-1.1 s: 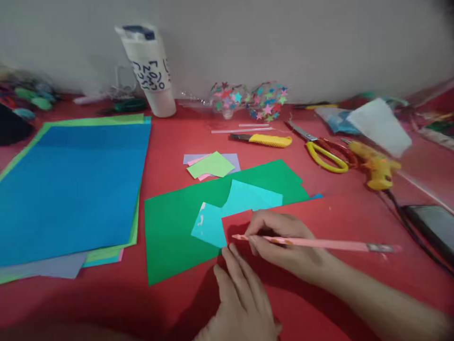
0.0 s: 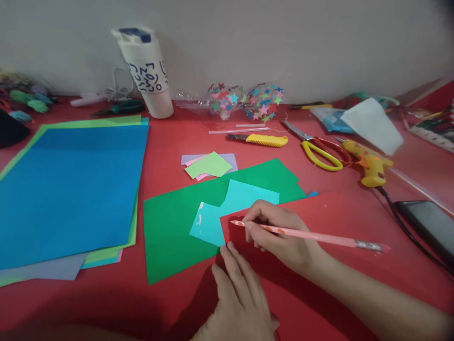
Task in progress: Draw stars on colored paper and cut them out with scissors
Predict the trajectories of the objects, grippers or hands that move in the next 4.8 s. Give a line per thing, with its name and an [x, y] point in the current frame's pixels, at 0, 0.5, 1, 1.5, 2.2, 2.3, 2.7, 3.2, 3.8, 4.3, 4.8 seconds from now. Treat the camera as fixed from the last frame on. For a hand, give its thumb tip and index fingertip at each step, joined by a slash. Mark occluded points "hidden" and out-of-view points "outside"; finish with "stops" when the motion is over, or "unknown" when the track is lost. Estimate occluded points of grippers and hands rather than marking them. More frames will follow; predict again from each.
pink pencil: [309, 235] [311, 242] [311, 231] [310, 234] [318, 236] [320, 236] [324, 236] [327, 243] [310, 247] [304, 250] [310, 250]
right hand: [247, 222]/[249, 231] [249, 224]/[248, 233] [249, 221]/[250, 229] [247, 221]/[249, 230] [254, 227]/[256, 235] [257, 229]/[258, 237] [260, 231]/[263, 240] [259, 233]/[262, 242] [251, 234]/[247, 242] [246, 236]/[240, 241] [248, 232]/[246, 240]

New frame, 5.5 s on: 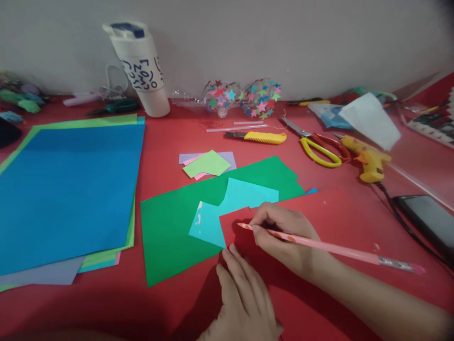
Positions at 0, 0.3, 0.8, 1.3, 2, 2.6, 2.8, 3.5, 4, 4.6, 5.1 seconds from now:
pink pencil: [328, 247] [330, 246] [327, 254] [322, 259] [326, 206] [325, 215] [325, 216] [325, 217] [328, 224] [335, 221] [342, 220]
red paper sheet: [299, 282] [299, 282] [299, 284] [300, 287] [301, 269] stops
left hand: [275, 307]/[247, 262] [274, 306]/[247, 263] [275, 306]/[247, 264] [275, 305]/[247, 264] [273, 304]/[247, 262] [271, 305]/[247, 261] [272, 305]/[247, 261] [271, 304]/[247, 262] [270, 304]/[248, 261] [269, 300]/[247, 261] [271, 306]/[246, 261]
right hand: [257, 227]/[258, 236] [257, 223]/[259, 234] [256, 232]/[256, 241] [251, 238]/[251, 248] [262, 198]/[264, 202] [268, 219]/[268, 226] [265, 220]/[268, 228] [263, 213]/[267, 221] [265, 212]/[269, 222] [268, 215]/[275, 223] [273, 218]/[280, 226]

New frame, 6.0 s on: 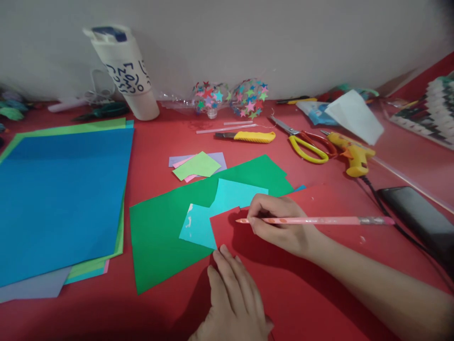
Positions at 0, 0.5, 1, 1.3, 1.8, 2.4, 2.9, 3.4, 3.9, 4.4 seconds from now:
pink pencil: [315, 221] [307, 224] [315, 224] [321, 222] [325, 218] [325, 225] [321, 232] [307, 197] [312, 248] [318, 256]
red paper sheet: [292, 266] [293, 267] [292, 267] [293, 266] [293, 267] [293, 267] [293, 270] [293, 265] [294, 284] [293, 294]
left hand: [262, 300]/[238, 260] [260, 302]/[237, 260] [262, 300]/[239, 259] [260, 301]/[238, 260] [260, 303]/[239, 261] [257, 298]/[238, 260] [262, 305]/[237, 262] [263, 307]/[240, 262] [261, 303]/[242, 274] [247, 297]/[233, 274]
right hand: [254, 219]/[258, 227] [250, 220]/[249, 227] [254, 217]/[258, 226] [259, 215]/[263, 222] [261, 212]/[267, 220] [260, 218]/[264, 227] [258, 225]/[262, 236] [254, 201]/[260, 208] [247, 244]/[244, 244] [252, 250]/[252, 262]

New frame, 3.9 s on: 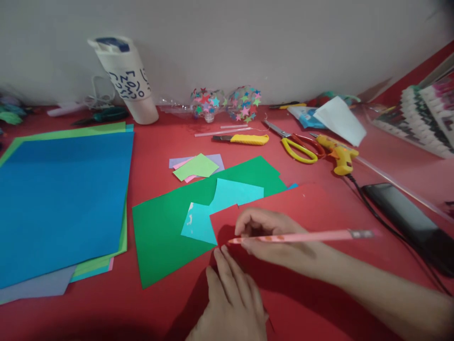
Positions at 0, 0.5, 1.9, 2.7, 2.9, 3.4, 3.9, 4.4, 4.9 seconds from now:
pink pencil: [304, 238] [309, 245] [308, 247] [320, 248] [322, 250] [317, 252] [304, 257] [313, 259] [321, 254]
red paper sheet: [289, 275] [288, 283] [288, 283] [287, 286] stops
left hand: [260, 294]/[241, 268] [246, 289]/[233, 268] [249, 293]/[236, 273] stops
right hand: [245, 238]/[242, 238] [250, 244]/[251, 255] [245, 239]/[248, 248] [256, 247]/[259, 254] [256, 249]/[260, 256] [254, 248]/[255, 258] [241, 248]/[242, 258] [246, 245]/[246, 253] [251, 241]/[255, 250]

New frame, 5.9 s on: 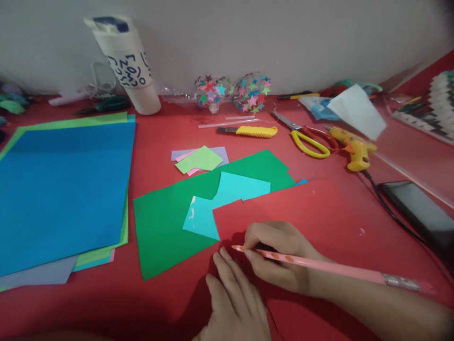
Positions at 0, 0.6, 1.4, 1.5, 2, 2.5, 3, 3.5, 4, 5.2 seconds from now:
pink pencil: [328, 267] [325, 212] [324, 224] [325, 224] [326, 226] [334, 227] [333, 228] [322, 230] [332, 232] [333, 238]
red paper sheet: [290, 296] [295, 262] [294, 266] [294, 266] [295, 267] [294, 267] [294, 268] [295, 271] stops
right hand: [252, 247]/[252, 261] [258, 213]/[262, 217] [260, 224]/[259, 233] [260, 222]/[259, 232] [259, 221]/[261, 230] [264, 224]/[270, 233] [262, 225]/[267, 234] [256, 224]/[255, 234] [260, 223]/[263, 234] [263, 229]/[266, 239]

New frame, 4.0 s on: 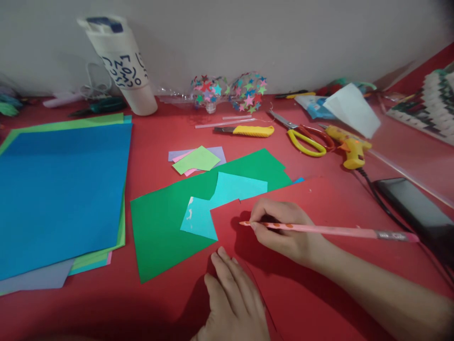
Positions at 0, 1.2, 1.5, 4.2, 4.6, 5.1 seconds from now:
pink pencil: [327, 230] [328, 236] [327, 237] [244, 205] stops
red paper sheet: [292, 269] [291, 271] [291, 272] [238, 129] [140, 74] [221, 97]
scissors with yellow and red handles: [299, 133] [299, 133] [299, 133] [359, 149] [282, 222] [272, 230]
left hand: [253, 289]/[236, 263] [256, 291]/[236, 265] [254, 288]/[235, 265] [157, 177]/[154, 167] [95, 161]/[98, 159] [142, 178]/[145, 171]
right hand: [258, 222]/[261, 233] [260, 228]/[263, 238] [259, 230]/[261, 240] [337, 141]/[344, 145] [264, 244]/[280, 239] [250, 243]/[273, 249]

